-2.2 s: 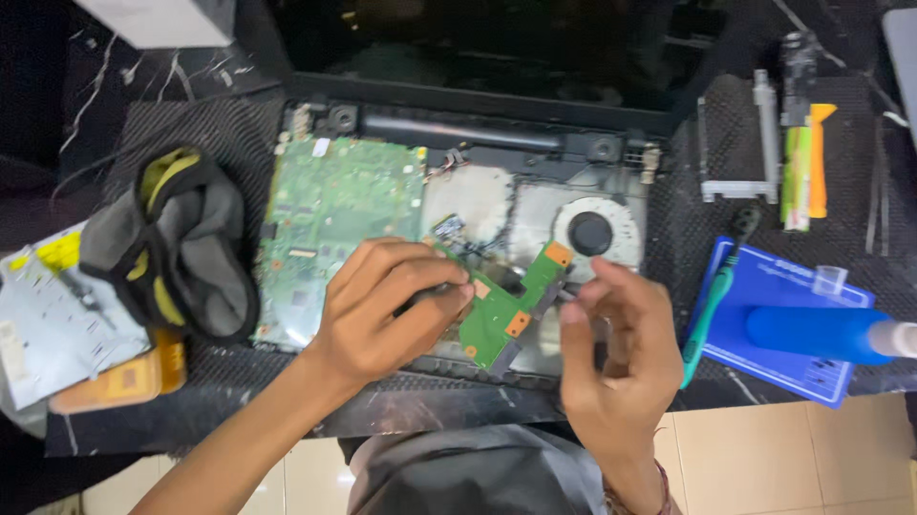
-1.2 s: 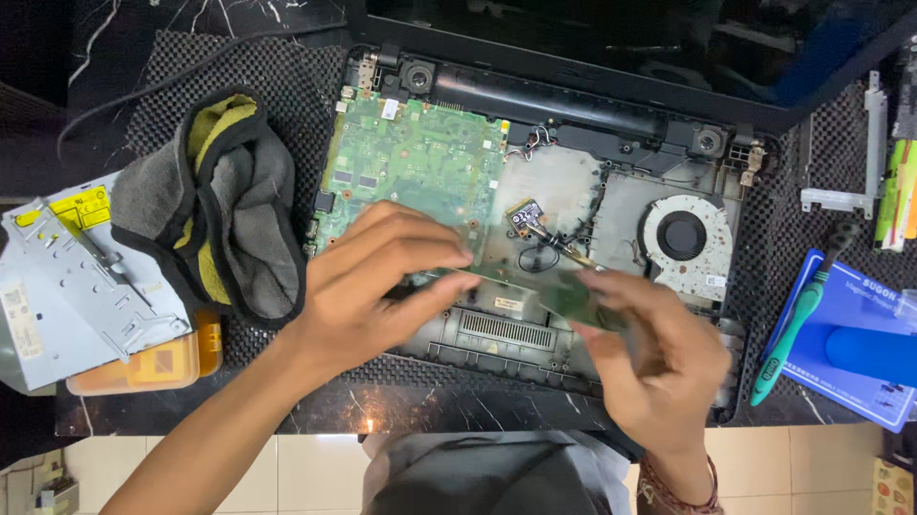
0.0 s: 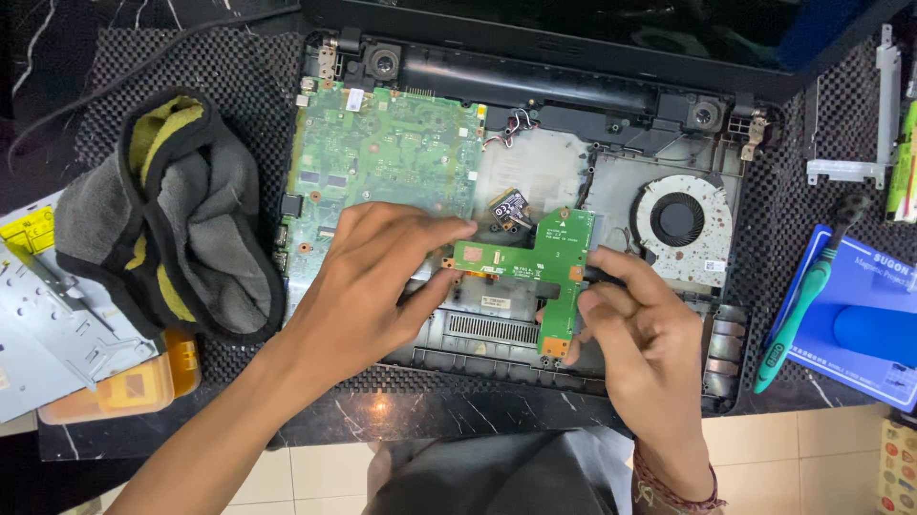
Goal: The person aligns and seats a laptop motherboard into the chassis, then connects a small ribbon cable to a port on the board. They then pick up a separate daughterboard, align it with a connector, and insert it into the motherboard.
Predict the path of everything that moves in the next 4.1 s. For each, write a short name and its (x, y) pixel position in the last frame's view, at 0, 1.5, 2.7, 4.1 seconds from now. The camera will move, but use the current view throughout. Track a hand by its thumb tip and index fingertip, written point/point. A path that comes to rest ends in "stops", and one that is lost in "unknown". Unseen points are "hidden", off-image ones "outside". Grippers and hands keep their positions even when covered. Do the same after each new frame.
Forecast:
green L-shaped daughterboard: (553, 266) (560, 264) (566, 288) (553, 285)
left hand: (457, 270)/(468, 234) (468, 283)/(472, 239) (439, 282)/(457, 247) (433, 258)/(449, 258)
right hand: (589, 295)/(583, 263) (596, 295)/(599, 245) (606, 303)/(613, 239) (589, 297)/(589, 262)

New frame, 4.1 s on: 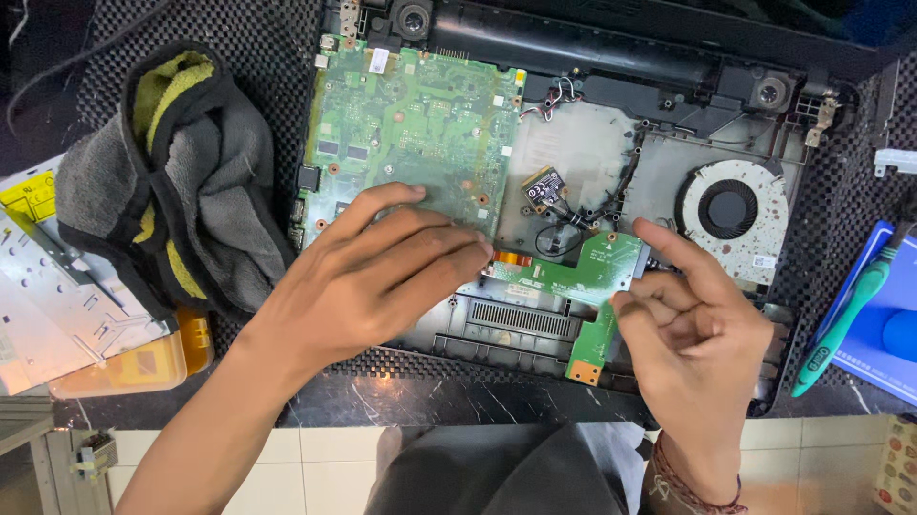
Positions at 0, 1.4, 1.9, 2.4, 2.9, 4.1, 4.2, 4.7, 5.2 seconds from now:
metal precision screwdriver: (650, 261) (650, 261) (650, 261) (650, 261) (650, 261) (650, 261) (650, 261) (650, 261) (663, 239)
left hand: (462, 247)/(481, 248) (489, 257)/(516, 237) (474, 261)/(518, 242) (481, 262)/(516, 246) (493, 261)/(513, 244) (492, 270)/(509, 243) (497, 266)/(509, 240) stops
right hand: (625, 293)/(627, 255) (622, 285)/(646, 235) (625, 287)/(648, 238) (617, 286)/(640, 237) (614, 285)/(643, 236) (633, 283)/(640, 254) (647, 284)/(648, 254) (664, 269)/(672, 249) (701, 263)/(683, 239)

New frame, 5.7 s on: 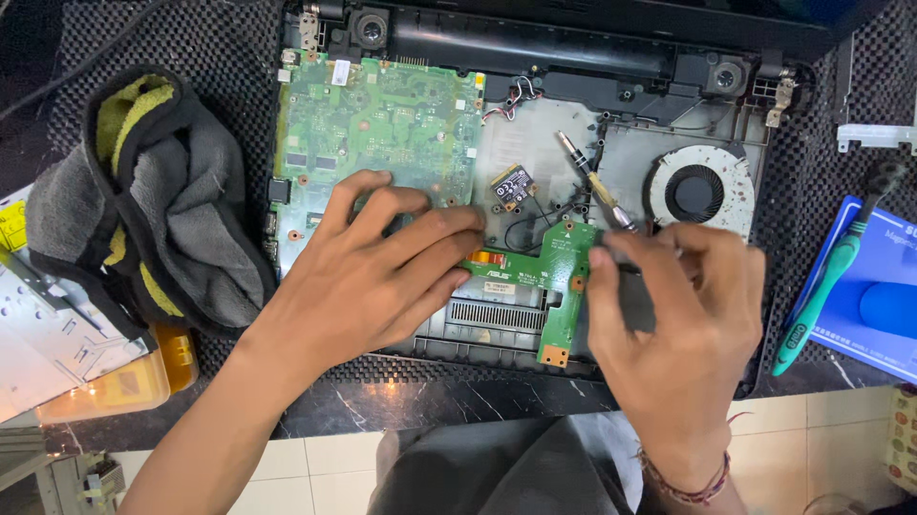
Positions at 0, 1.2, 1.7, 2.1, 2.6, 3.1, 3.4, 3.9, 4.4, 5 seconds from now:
green L-shaped daughterboard: (556, 270) (555, 261) (555, 263) (548, 259) stops
small wireless card: (512, 186) (510, 167) (504, 183) stops
left hand: (471, 266)/(477, 236) (509, 204)/(500, 211) (459, 281)/(476, 242) (441, 270)/(465, 244) (459, 252)/(466, 232) (454, 258)/(466, 246) (458, 259)/(471, 243) (477, 239)/(484, 254) (474, 232)/(481, 253) (474, 232)/(481, 255)
right hand: (606, 245)/(615, 236) (577, 271)/(606, 251) (593, 254)/(601, 250) (567, 250)/(603, 253) (573, 246)/(604, 257) (591, 239)/(608, 252) (595, 248)/(609, 260) (572, 254)/(573, 254) stops

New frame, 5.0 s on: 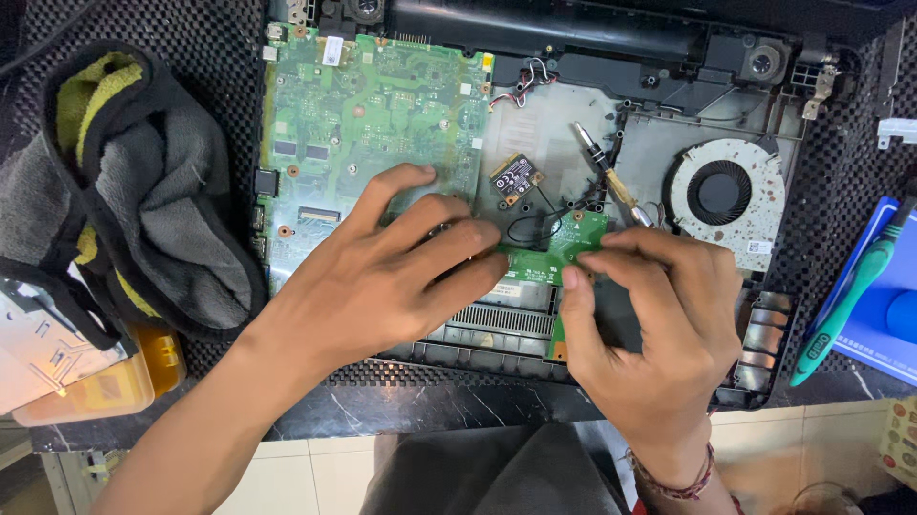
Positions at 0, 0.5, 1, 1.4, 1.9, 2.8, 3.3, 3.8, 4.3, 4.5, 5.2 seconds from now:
left hand: (479, 235)/(486, 260) (484, 240)/(489, 256) (502, 253)/(489, 256) (494, 249)/(486, 259) (497, 254)/(498, 264) (493, 260)/(493, 256) stops
right hand: (582, 259)/(583, 260) (580, 263)/(581, 263) (578, 263)/(582, 263) (575, 265)/(582, 264) (577, 265)/(581, 265) (604, 255)/(605, 245) (606, 254)/(609, 238) stops

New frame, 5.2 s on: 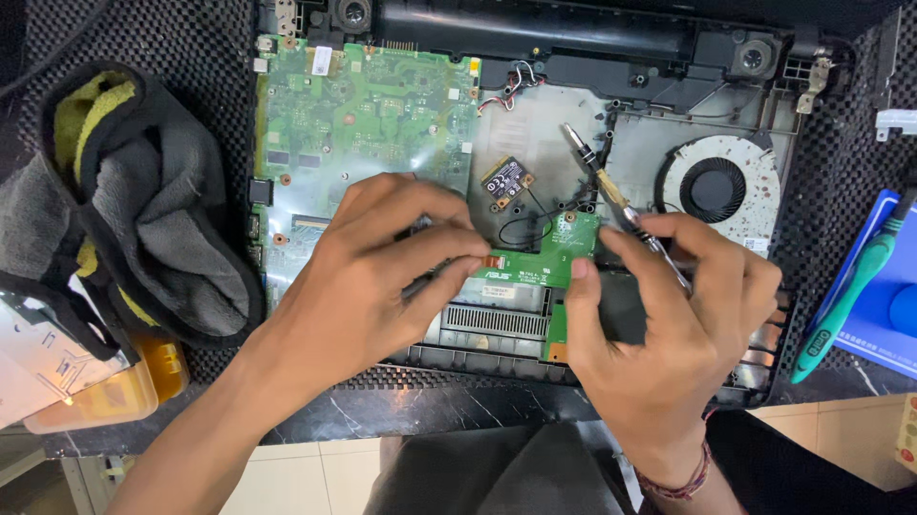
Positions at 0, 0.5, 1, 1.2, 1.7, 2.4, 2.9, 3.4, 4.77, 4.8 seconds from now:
left hand: (480, 259)/(486, 258) (480, 262)/(477, 263) (486, 255)/(480, 259) (485, 256)/(480, 259) (476, 274)/(471, 268) (488, 267)/(482, 262) (489, 256)/(479, 258) (486, 260)/(481, 264) stops
right hand: (597, 254)/(603, 235) (603, 252)/(605, 242) (597, 255)/(606, 241) (596, 255)/(605, 241) (595, 255)/(602, 242) (592, 253)/(604, 242) (595, 255)/(603, 242) (617, 260)/(606, 274) (603, 271)/(603, 268) (603, 271)/(604, 267)

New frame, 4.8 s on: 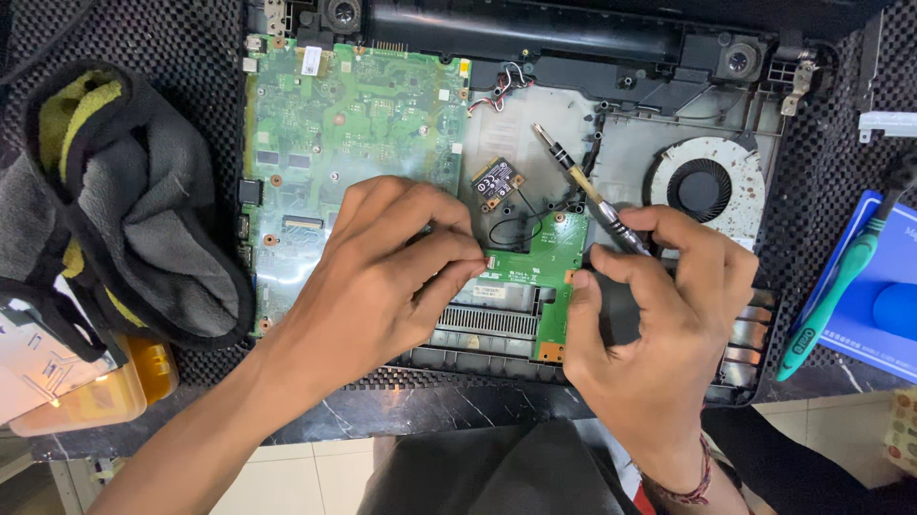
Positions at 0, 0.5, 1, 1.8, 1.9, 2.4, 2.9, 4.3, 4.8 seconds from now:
small orange ribbon cable: (484, 262) (478, 262) (473, 264) (466, 264) (465, 264) (464, 259) (448, 256) (475, 254) (477, 255)
left hand: (484, 262)/(475, 263) (469, 270)/(466, 259) (480, 271)/(479, 259) (471, 273)/(465, 261) (469, 272)/(463, 258) (467, 258)/(456, 256) (458, 258)/(462, 260) (469, 250)/(464, 258) (474, 254)/(468, 263)
right hand: (592, 271)/(592, 267) (595, 265)/(591, 263) (587, 258)/(606, 254) (560, 296)/(607, 267) (559, 298)/(647, 248) (562, 301)/(626, 237) (563, 295)/(585, 254) (554, 282)/(591, 184) (552, 285)/(588, 195)

